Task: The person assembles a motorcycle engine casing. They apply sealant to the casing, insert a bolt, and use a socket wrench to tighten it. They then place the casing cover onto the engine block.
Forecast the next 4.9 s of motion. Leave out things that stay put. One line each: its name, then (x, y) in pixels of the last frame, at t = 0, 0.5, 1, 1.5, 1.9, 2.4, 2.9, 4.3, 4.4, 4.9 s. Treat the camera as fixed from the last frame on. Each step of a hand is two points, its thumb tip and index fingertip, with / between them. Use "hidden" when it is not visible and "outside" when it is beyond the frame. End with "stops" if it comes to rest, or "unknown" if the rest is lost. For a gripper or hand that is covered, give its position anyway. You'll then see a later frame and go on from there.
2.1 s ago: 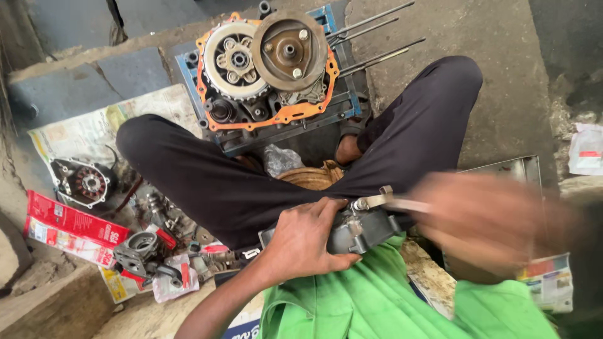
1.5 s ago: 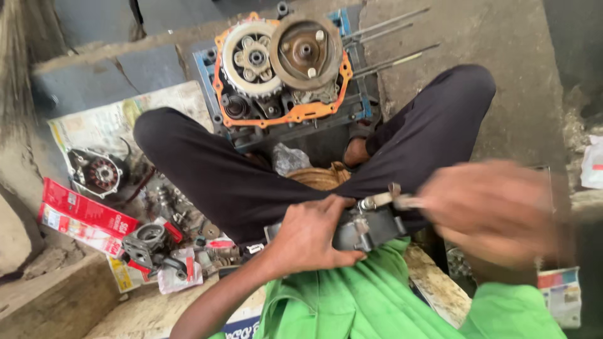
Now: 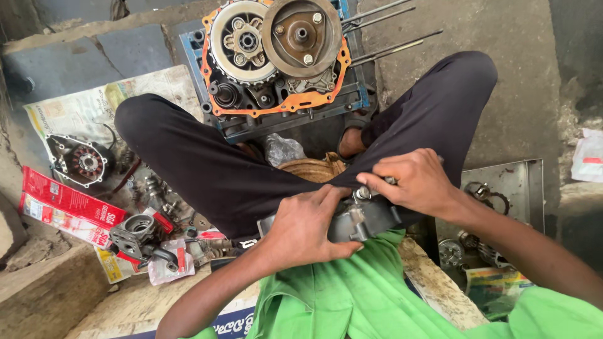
dark grey engine casing cover: (341, 226) (334, 226) (335, 244) (338, 255) (333, 249) (327, 259) (333, 258) (342, 258) (339, 259) (335, 250)
steel shaft with lever arm: (369, 190) (425, 175) (431, 186) (386, 189) (389, 189) (407, 234) (423, 253) (401, 248) (400, 246) (390, 229)
metal socket wrench: (437, 160) (482, 146) (478, 163) (429, 168) (434, 168) (470, 221) (493, 240) (460, 238) (459, 239) (441, 226)
left hand: (357, 248)/(344, 193) (354, 252)/(341, 195) (355, 273)/(349, 210) (354, 238)/(345, 226) (347, 219)/(337, 204) (322, 229)/(334, 215) (333, 261)/(349, 238) (354, 235)/(361, 223) (357, 230)/(360, 220) (356, 218)/(359, 206)
right hand: (365, 178)/(383, 178) (444, 146)/(445, 161) (446, 156)/(449, 178) (398, 161)/(402, 185) (403, 162)/(404, 184) (428, 207)/(450, 221) (441, 228)/(462, 235) (417, 224)/(448, 234) (415, 224)/(444, 233) (404, 208)/(431, 221)

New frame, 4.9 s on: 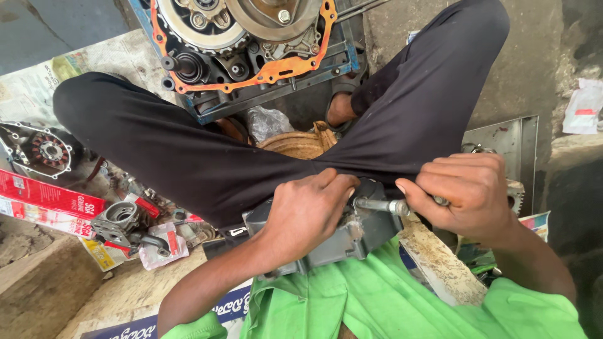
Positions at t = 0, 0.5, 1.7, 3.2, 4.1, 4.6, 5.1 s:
dark grey engine casing cover: (330, 231) (329, 237) (336, 210) (328, 202) stops
steel shaft with lever arm: (386, 205) (369, 200) (366, 176) (356, 163) (354, 172) stops
metal socket wrench: (440, 200) (402, 197) (372, 175) (358, 165) (363, 165) (357, 165) (358, 164)
left hand: (349, 195)/(353, 183) (350, 192)/(354, 182) (359, 233)/(340, 169) (350, 220)/(346, 152) (355, 230)/(341, 168) (352, 222)/(338, 161) (352, 227)/(340, 163)
right hand: (401, 183)/(430, 195) (369, 181)/(391, 189) (449, 138)/(448, 169) (438, 119)/(439, 157) (409, 146)/(422, 175) (391, 137)/(404, 169) (387, 119)/(406, 152)

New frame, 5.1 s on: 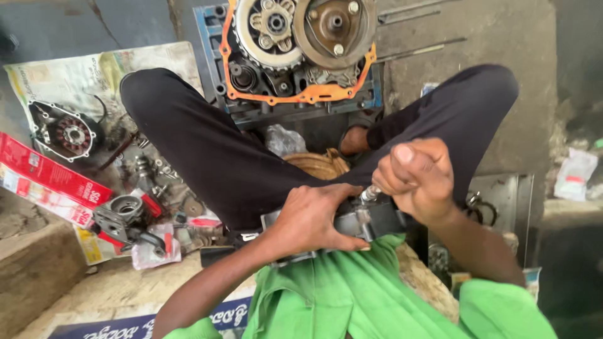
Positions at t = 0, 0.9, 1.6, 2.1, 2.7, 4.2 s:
dark grey engine casing cover: (341, 224) (334, 210) (333, 204) (332, 206) (339, 225) (335, 230)
steel shaft with lever arm: (369, 194) (370, 162) (373, 162) (370, 169) (367, 198) (374, 197)
metal socket wrench: (379, 188) (415, 172) (405, 169) (398, 176) (455, 168) (415, 206)
left hand: (362, 248)/(357, 188) (351, 216)/(350, 167) (351, 217)/(348, 168) (351, 218)/(347, 168) (359, 252)/(357, 184) (358, 208)/(355, 190)
right hand: (411, 152)/(422, 184) (384, 169)/(383, 158) (376, 172)/(382, 157) (374, 177)/(376, 163) (376, 206)/(370, 183) (384, 215)/(374, 188)

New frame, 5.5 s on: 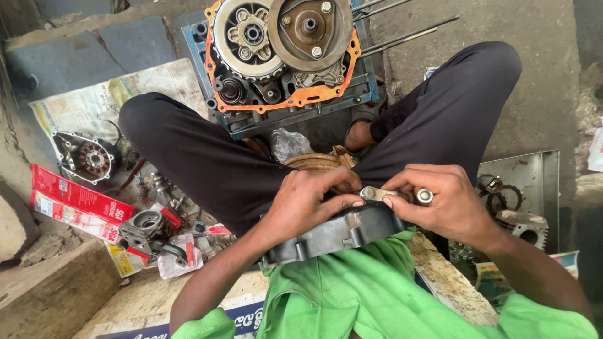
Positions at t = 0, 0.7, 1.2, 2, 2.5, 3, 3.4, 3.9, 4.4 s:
dark grey engine casing cover: (334, 229) (332, 233) (331, 238) (319, 239) (317, 244) (322, 244) (333, 252) (339, 251) (346, 249)
steel shaft with lever arm: (377, 194) (365, 197) (359, 199) (351, 203) (356, 207) (353, 207) (382, 262) (390, 261) (400, 214)
metal socket wrench: (424, 196) (410, 200) (400, 198) (390, 205) (395, 205) (394, 202) (447, 213) (454, 222) (463, 235)
left hand: (360, 205)/(353, 185) (359, 229)/(359, 181) (352, 215)/(349, 188) (324, 219)/(342, 203) (329, 226)/(346, 207) (337, 240)/(349, 199) (366, 291)/(368, 239) (376, 293)/(371, 233) (383, 258)/(344, 218)
right hand: (388, 201)/(387, 188) (379, 202)/(374, 186) (368, 202)/(361, 185) (364, 209)/(357, 190) (367, 212)/(358, 195) (370, 210)/(357, 194) (409, 262)/(387, 249) (423, 264)/(403, 243) (535, 284)/(507, 263)

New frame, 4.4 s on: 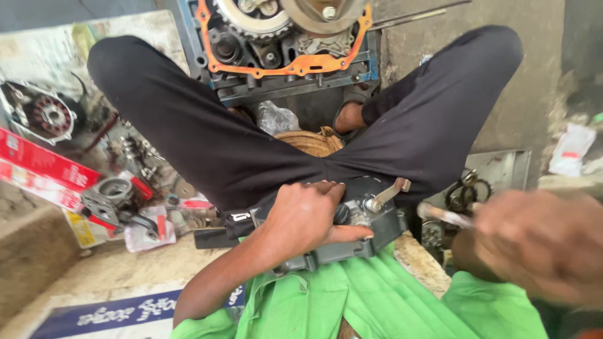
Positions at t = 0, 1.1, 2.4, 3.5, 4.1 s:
dark grey engine casing cover: (332, 226) (336, 213) (326, 193) (323, 185) (324, 187)
steel shaft with lever arm: (387, 195) (388, 166) (366, 140) (357, 122) (356, 141)
metal socket wrench: (450, 217) (394, 189) (390, 146) (362, 113) (356, 131)
left hand: (368, 237)/(331, 197) (374, 213)/(330, 189) (353, 184)/(335, 156) (342, 178)/(330, 142) (345, 195)/(327, 151)
right hand: (512, 263)/(488, 244) (481, 186)/(478, 209) (506, 71)/(454, 121) (398, 25)/(398, 71) (400, 51)/(404, 105)

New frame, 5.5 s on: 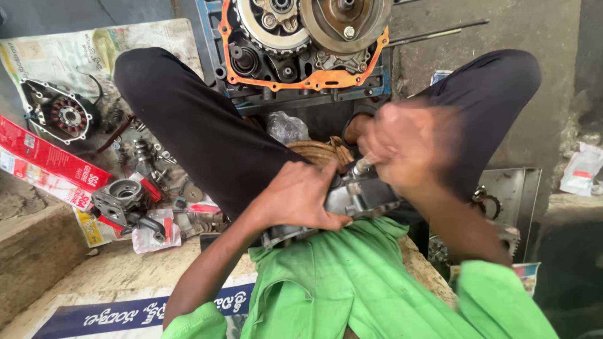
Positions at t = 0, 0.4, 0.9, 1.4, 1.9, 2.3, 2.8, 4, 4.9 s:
dark grey engine casing cover: (334, 207) (332, 204) (333, 206) (333, 206) (334, 206) (336, 219) (330, 188) (336, 208) (325, 184)
steel shaft with lever arm: (363, 166) (367, 158) (367, 160) (367, 159) (369, 161) (375, 177) (345, 111) (302, 189) (307, 128)
metal socket wrench: (373, 157) (402, 151) (398, 158) (399, 161) (404, 164) (414, 178) (425, 169) (409, 229) (404, 155)
left hand: (341, 216)/(322, 173) (340, 221)/(322, 177) (340, 221)/(324, 176) (342, 222)/(325, 176) (344, 225)/(332, 175) (341, 236)/(333, 183) (314, 170)/(325, 138) (296, 225)/(314, 179) (308, 167)/(311, 131)
right hand: (404, 101)/(405, 139) (433, 85)/(430, 128) (430, 80)/(434, 122) (458, 99)/(465, 140) (444, 106)/(454, 141) (503, 131)/(480, 164) (404, 174)/(398, 150) (364, 241)/(371, 181) (372, 170)/(368, 138)

